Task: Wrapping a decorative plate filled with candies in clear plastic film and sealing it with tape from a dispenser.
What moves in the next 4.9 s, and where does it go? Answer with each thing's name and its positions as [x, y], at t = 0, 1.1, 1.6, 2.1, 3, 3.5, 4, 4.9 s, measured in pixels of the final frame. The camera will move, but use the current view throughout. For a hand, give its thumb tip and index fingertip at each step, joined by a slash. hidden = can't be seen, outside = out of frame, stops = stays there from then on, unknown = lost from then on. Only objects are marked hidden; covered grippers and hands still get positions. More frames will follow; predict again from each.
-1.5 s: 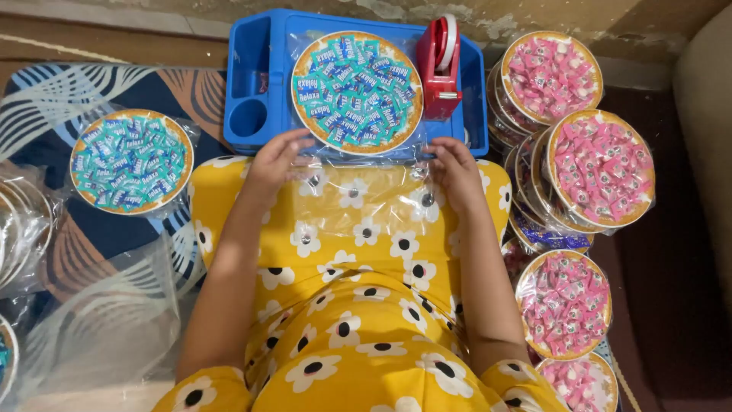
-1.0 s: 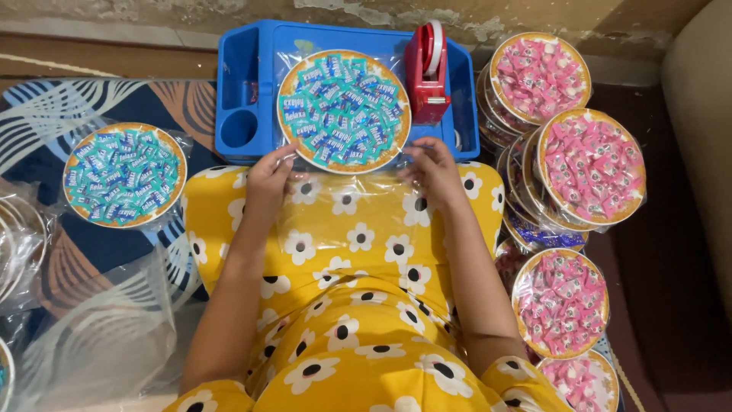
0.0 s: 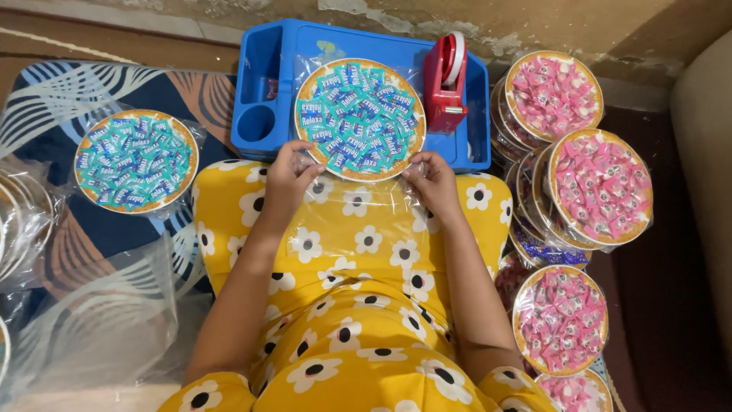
clear plastic wrapping bag: [359, 164] [359, 162] [358, 164] [358, 162] [360, 164] [362, 157] [367, 150] [352, 97]
left hand: [324, 169]/[312, 149] [289, 162]/[275, 141] [299, 181]/[286, 156] [301, 223]/[290, 186] [279, 230]/[284, 209] [318, 175]/[316, 136] [337, 154]/[336, 149] [311, 52]/[310, 50]
right hand: [404, 172]/[414, 160] [423, 181]/[429, 164] [414, 206]/[413, 187] [408, 235]/[404, 221] [451, 218]/[451, 210] [401, 182]/[420, 140] [420, 155]/[412, 148] [398, 62]/[399, 60]

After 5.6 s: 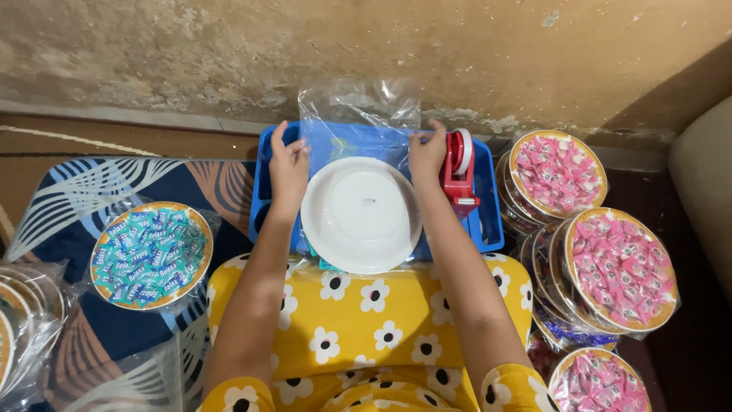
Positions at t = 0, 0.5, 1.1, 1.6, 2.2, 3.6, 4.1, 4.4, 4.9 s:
clear plastic wrapping bag: [360, 181] [362, 182] [363, 189] [366, 188] [364, 188] [361, 198] stops
left hand: [303, 152]/[282, 125] [307, 162]/[302, 154] [308, 174]/[307, 168] [312, 180]/[317, 167] [313, 187]/[321, 166] [350, 158]/[354, 152] [369, 150]/[374, 142] stops
right hand: [411, 138]/[428, 122] [369, 89]/[359, 85] [361, 96]/[360, 95] [377, 77]/[366, 79] [362, 89]/[368, 98] [360, 144]/[356, 140] [398, 150]/[406, 146] [401, 150]/[408, 146] [397, 166]/[404, 161]

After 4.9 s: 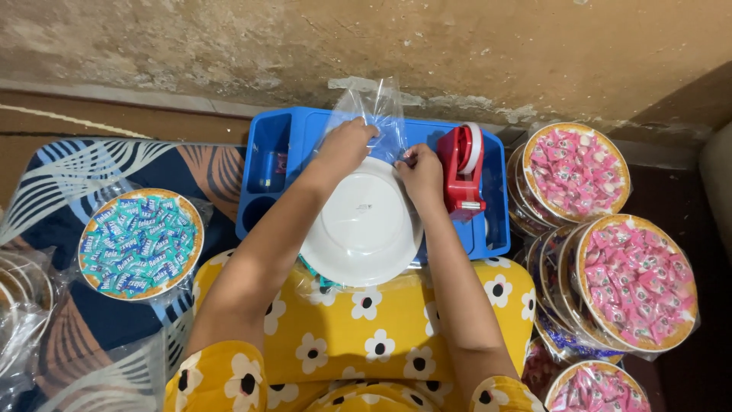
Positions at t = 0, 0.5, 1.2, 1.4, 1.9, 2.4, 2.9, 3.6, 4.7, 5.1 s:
left hand: [366, 148]/[373, 134] [401, 111]/[376, 122] [367, 114]/[361, 110] [354, 109]/[350, 97] [354, 146]/[360, 143] [357, 79]/[335, 84] [350, 86]/[344, 88] [336, 105]/[323, 90] [333, 123]/[330, 117] [342, 127]/[338, 123]
right hand: [397, 166]/[405, 160] [395, 168]/[388, 146] [391, 166]/[387, 155] [394, 166]/[387, 153] [394, 166]/[374, 151] [388, 167]/[372, 155] [387, 172]/[377, 165] [355, 138]/[347, 108] [352, 138]/[346, 100] [352, 138]/[344, 112]

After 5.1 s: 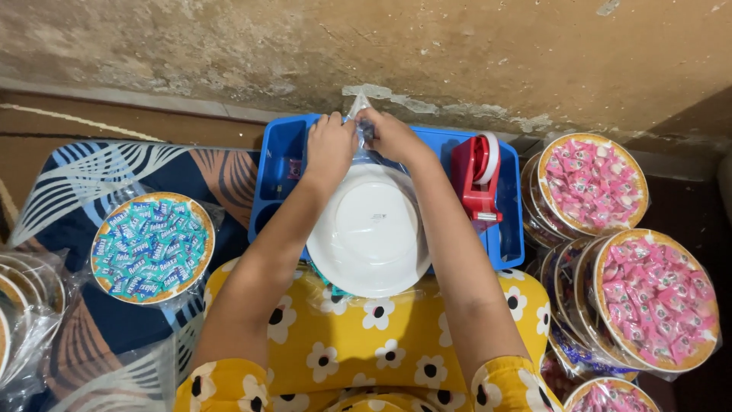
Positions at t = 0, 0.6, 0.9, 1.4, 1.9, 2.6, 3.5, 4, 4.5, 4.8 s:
left hand: [354, 135]/[350, 131] [355, 124]/[352, 115] [354, 121]/[354, 113] [353, 119]/[356, 118] [353, 122]/[354, 123] [356, 119]/[354, 118] [355, 128]/[358, 117] [351, 130]/[358, 126] [359, 142]/[360, 120] [360, 137]/[359, 133]
right hand: [364, 146]/[356, 120] [378, 119]/[375, 108] [376, 121]/[375, 111] [379, 120]/[374, 114] [372, 129]/[371, 120] [372, 122]/[374, 115] [375, 130]/[374, 116] [369, 129]/[367, 123] [368, 136]/[368, 127] [367, 137]/[367, 129]

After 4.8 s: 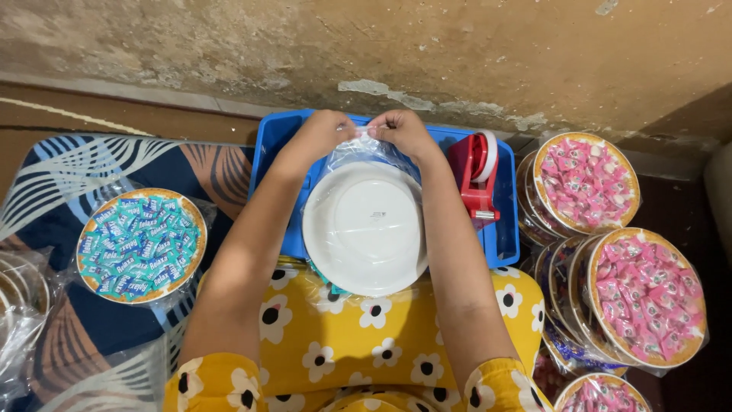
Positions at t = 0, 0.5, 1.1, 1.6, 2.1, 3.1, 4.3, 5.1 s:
left hand: [359, 136]/[359, 131] [355, 136]/[356, 132] [352, 138]/[351, 134] [359, 145]/[348, 146] [351, 150]/[348, 141] [350, 147]/[348, 147] [348, 156]/[344, 149] [357, 165]/[351, 160]
right hand: [367, 136]/[367, 127] [373, 140]/[372, 128] [381, 137]/[377, 136] [380, 146]/[378, 144] [380, 145]/[377, 136] [386, 145]/[382, 147] [379, 156]/[379, 151] [379, 163]/[376, 154]

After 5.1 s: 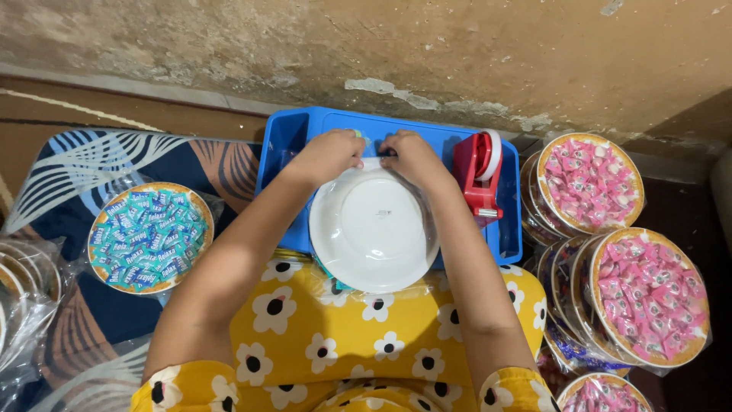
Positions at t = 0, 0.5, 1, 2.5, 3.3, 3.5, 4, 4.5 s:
orange-rimmed white plate of teal candies: [373, 225] [377, 212] [383, 188] [403, 244] [408, 242] stops
clear plastic wrapping bag: [373, 225] [377, 212] [383, 190] [404, 249] [409, 247] stops
left hand: [362, 163]/[355, 158] [363, 145]/[362, 143] [380, 118]/[380, 110] [435, 189]/[469, 185] [459, 195]/[446, 188] [450, 192]/[441, 184] stops
right hand: [383, 162]/[380, 153] [387, 143]/[385, 144] [411, 113]/[413, 113] [472, 204]/[467, 215] [467, 231]/[458, 212] [459, 240]/[457, 218] [517, 212]/[520, 205] [494, 214]/[487, 221]

